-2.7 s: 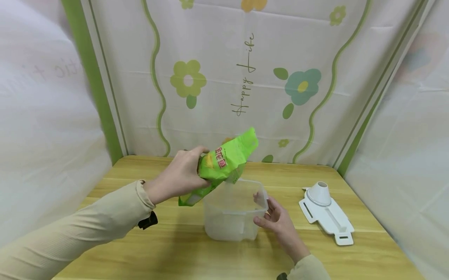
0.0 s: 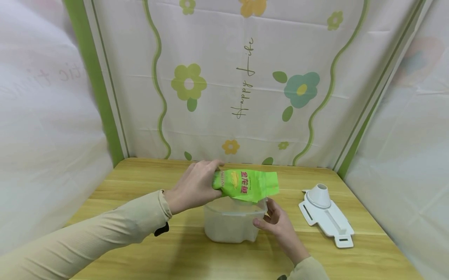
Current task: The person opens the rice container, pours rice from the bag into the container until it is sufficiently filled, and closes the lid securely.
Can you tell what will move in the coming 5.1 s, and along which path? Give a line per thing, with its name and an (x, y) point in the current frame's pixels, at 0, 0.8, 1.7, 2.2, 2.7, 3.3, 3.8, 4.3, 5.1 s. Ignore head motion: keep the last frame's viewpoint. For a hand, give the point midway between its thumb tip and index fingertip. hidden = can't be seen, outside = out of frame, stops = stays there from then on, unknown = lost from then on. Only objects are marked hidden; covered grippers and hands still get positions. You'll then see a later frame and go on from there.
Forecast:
left hand: (224, 180) (222, 185) (219, 189) (217, 191) (213, 193) (213, 193) (212, 192) (211, 191) (206, 186)

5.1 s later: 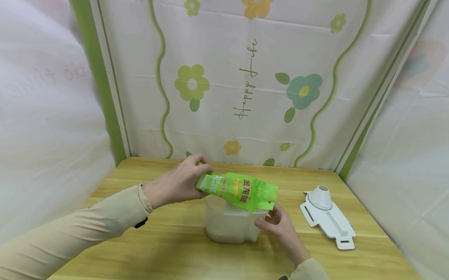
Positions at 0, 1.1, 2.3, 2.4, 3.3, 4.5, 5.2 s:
green rice bag: (236, 190) (235, 189) (227, 185) (226, 185) (229, 192) (225, 196) (224, 196)
left hand: (208, 186) (205, 183) (197, 168) (196, 167) (219, 162) (210, 179) (208, 184)

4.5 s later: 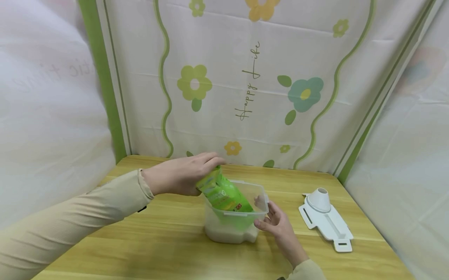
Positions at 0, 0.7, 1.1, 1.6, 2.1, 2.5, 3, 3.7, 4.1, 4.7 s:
green rice bag: (226, 196) (225, 196) (224, 197) (226, 188) (226, 182) (221, 179) (210, 178) (172, 166) (156, 172) (144, 184)
left hand: (212, 179) (209, 184) (206, 186) (199, 174) (195, 171) (192, 175) (180, 188) (153, 184) (138, 189) (127, 198)

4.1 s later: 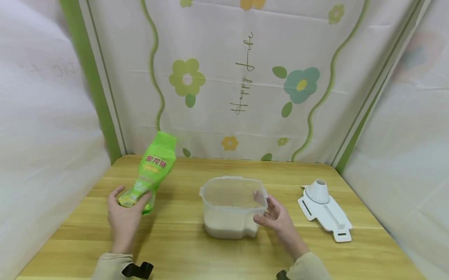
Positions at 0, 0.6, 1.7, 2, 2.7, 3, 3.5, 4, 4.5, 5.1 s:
green rice bag: (151, 173) (140, 185) (128, 188) stops
left hand: (133, 190) (123, 200) (127, 197) (132, 189) (161, 180) (184, 189) (201, 197) (209, 200) stops
right hand: (257, 206) (257, 205) (257, 205) (257, 206) (257, 206) (257, 206) (257, 206) (257, 206) (256, 207) (288, 194)

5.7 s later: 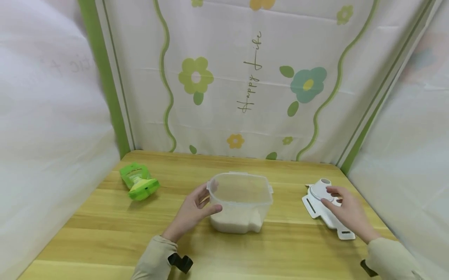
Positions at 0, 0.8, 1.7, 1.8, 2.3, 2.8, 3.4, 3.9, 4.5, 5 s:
white container lid with spout: (329, 208) (328, 208) (331, 206) (331, 204) (331, 197) (323, 193) (314, 182) (299, 173) (278, 173) (257, 179)
right hand: (326, 196) (336, 205) (340, 202) (341, 200) (341, 194) (336, 188) (327, 178) (311, 170) (291, 168) (270, 173)

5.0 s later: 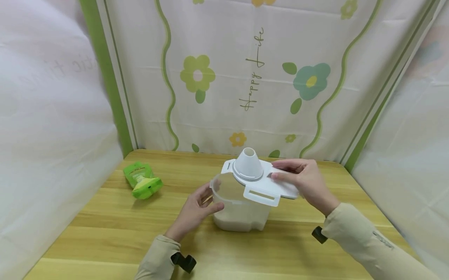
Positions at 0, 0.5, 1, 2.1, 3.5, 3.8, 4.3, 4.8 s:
white container lid with spout: (261, 178) (247, 182) (242, 184) stops
left hand: (219, 194) (220, 194) (220, 195) (220, 195) (212, 184) stops
right hand: (274, 171) (257, 176) (249, 178) (250, 179) (269, 182) stops

